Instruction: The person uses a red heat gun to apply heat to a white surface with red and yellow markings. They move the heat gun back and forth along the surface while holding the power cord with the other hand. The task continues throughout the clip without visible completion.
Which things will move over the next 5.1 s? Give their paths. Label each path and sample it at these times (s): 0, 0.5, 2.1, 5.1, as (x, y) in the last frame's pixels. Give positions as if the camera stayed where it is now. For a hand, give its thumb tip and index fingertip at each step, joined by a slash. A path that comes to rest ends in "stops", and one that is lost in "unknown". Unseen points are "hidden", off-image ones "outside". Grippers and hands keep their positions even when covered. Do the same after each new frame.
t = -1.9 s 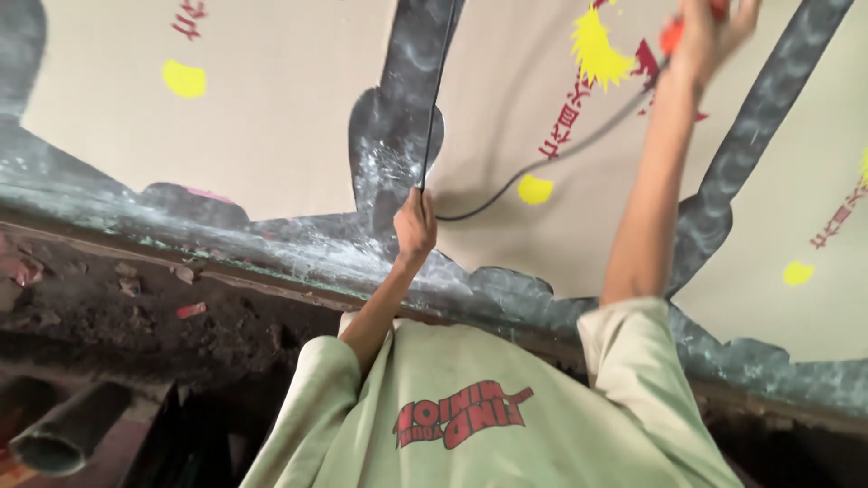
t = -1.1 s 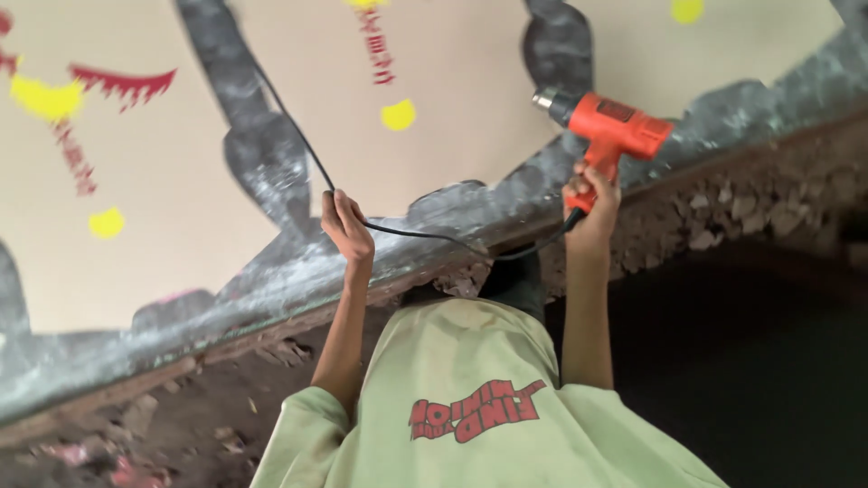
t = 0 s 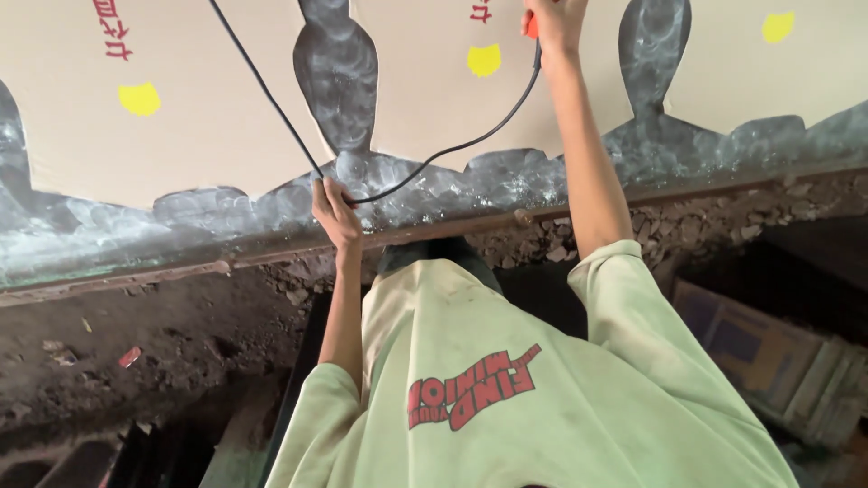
red heat gun: (536, 19) (526, 6) outside hidden
black power cord: (361, 201) (375, 207) (389, 183) (364, 183)
left hand: (325, 180)/(341, 198) (343, 186)/(355, 203) (358, 163)/(362, 175) (324, 169)/(344, 179)
right hand: outside (518, 19)/outside outside unknown

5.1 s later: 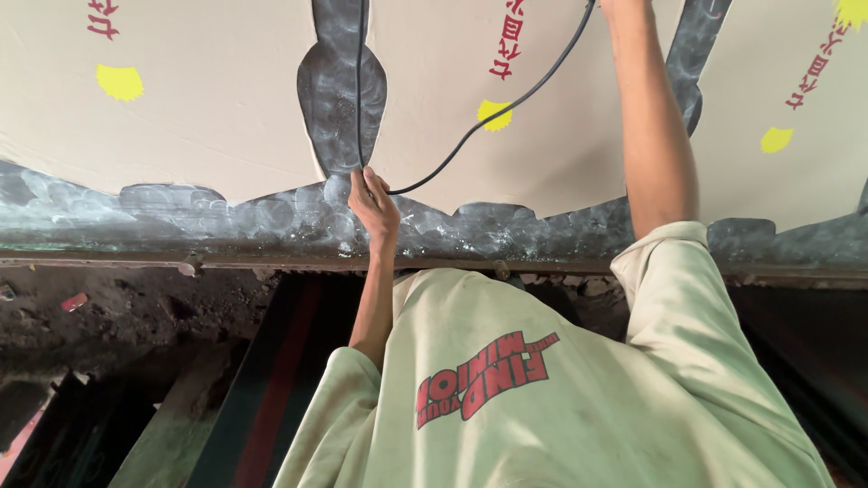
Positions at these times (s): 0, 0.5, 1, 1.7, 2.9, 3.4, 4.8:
red heat gun: hidden hidden (564, 42) (619, 199) (601, 78) (484, 43) (485, 34)
black power cord: (399, 191) (397, 184) (406, 199) (412, 209) (401, 214) (408, 210) (412, 205)
left hand: (364, 169)/(378, 183) (367, 166)/(380, 183) (370, 169)/(382, 186) (379, 160)/(384, 181) (363, 186)/(376, 203) (368, 182)/(368, 182) (376, 178)/(380, 189)

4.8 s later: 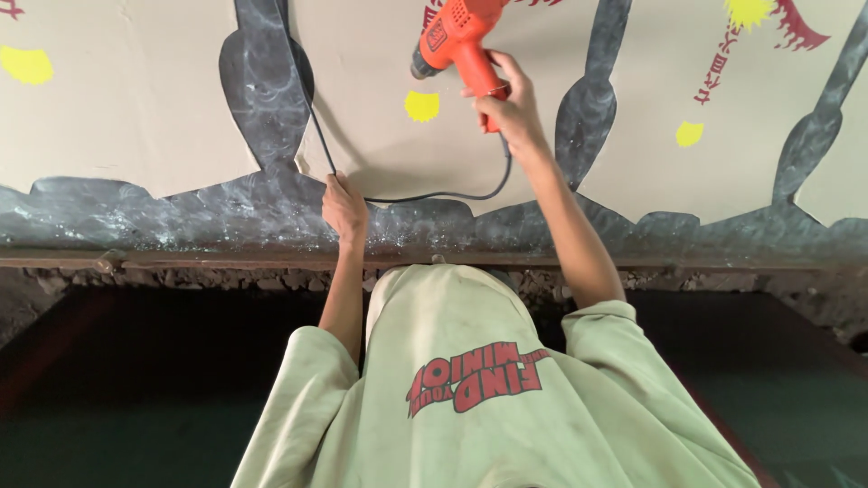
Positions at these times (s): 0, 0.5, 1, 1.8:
red heat gun: (461, 38) (512, 26) (554, 16) (595, 39)

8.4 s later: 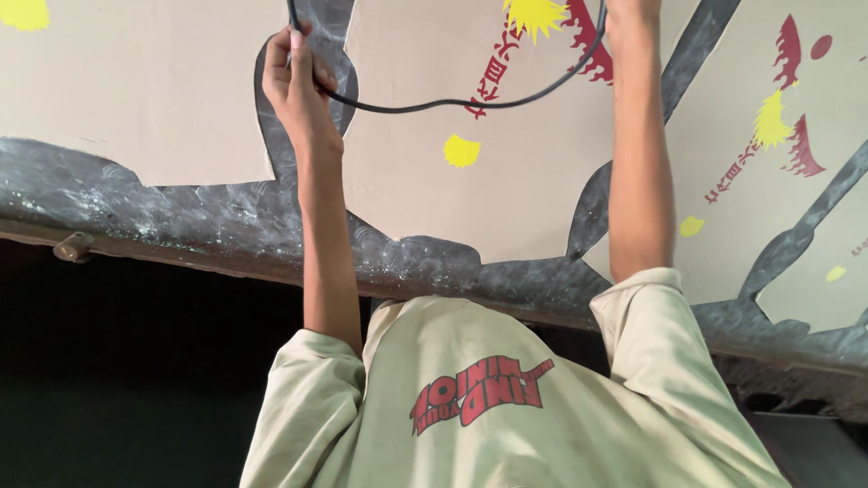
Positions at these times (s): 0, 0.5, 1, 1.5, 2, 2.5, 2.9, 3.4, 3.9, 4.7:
red heat gun: hidden hidden hidden (568, 86) (577, 82) (599, 140) (623, 236) (582, 107) (554, 69) (598, 40)
black power cord: (387, 110) (379, 106) (393, 126) (395, 155) (384, 141) (398, 164) (430, 186) (409, 158) (414, 180) (420, 159)
left hand: (296, 35)/(311, 32) (306, 46)/(319, 42) (310, 52)/(322, 48) (327, 64)/(337, 64) (337, 79)/(343, 81) (366, 91)/(374, 96) (415, 113)/(424, 123) (335, 54)/(349, 67) (365, 122)/(362, 119) (374, 128)/(358, 117)

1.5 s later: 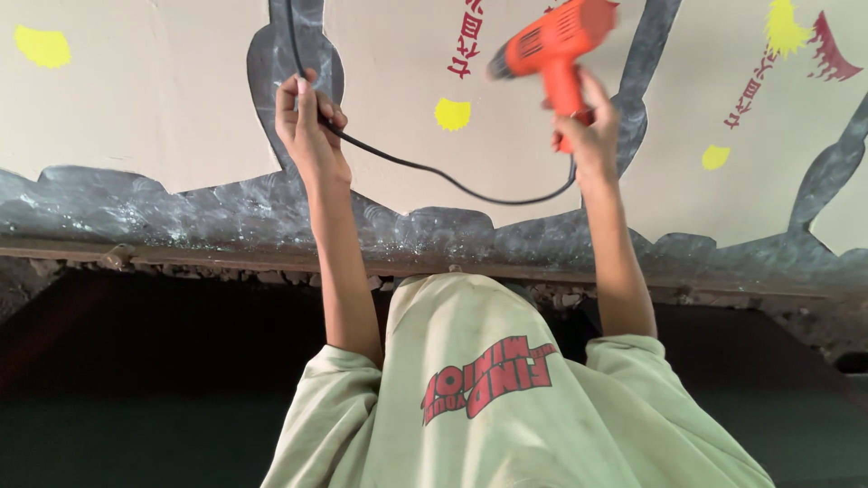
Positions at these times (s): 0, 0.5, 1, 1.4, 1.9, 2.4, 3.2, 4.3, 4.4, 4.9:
red heat gun: (556, 49) (570, 38) (602, 98) (643, 194) (578, 66) (538, 34) outside (639, 1) (641, 1) (662, 11)
black power cord: (387, 157) (375, 142) (392, 164) (428, 180) (403, 154) (414, 174) (416, 153) (422, 143) stops
left hand: (301, 82)/(312, 78) (314, 94)/(320, 94) (346, 99)/(354, 103) (398, 112)/(409, 120) (311, 66)/(327, 77) (358, 123)/(354, 121) (368, 127)/(350, 119) (373, 123)/(355, 114) stops
right hand: (558, 116)/(577, 62) (577, 11)/(595, 4) (582, 139)/(608, 117) (612, 226)/(636, 212) (558, 113)/(585, 77) (532, 79)/(553, 26) (565, 17)/outside (620, 3)/outside (620, 5)/outside (643, 15)/outside

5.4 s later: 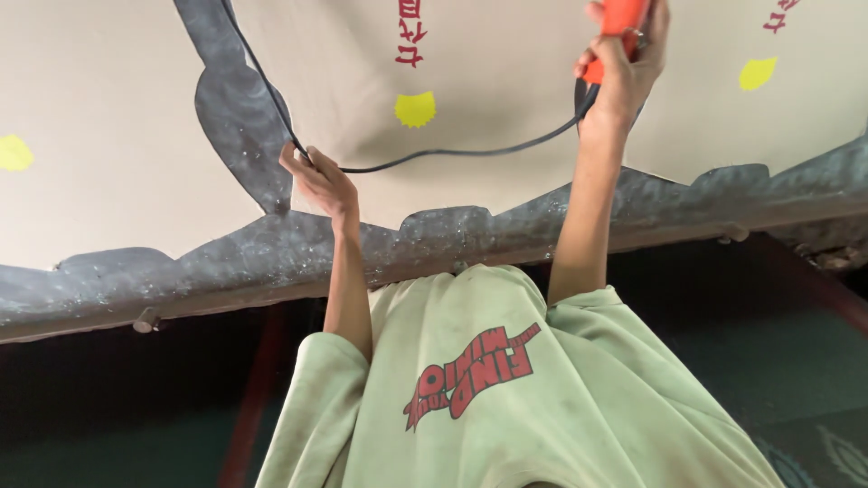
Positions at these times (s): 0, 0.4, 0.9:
red heat gun: (621, 19) (558, 23) (541, 15)
right hand: (601, 40)/outside (539, 8)/(558, 4) outside

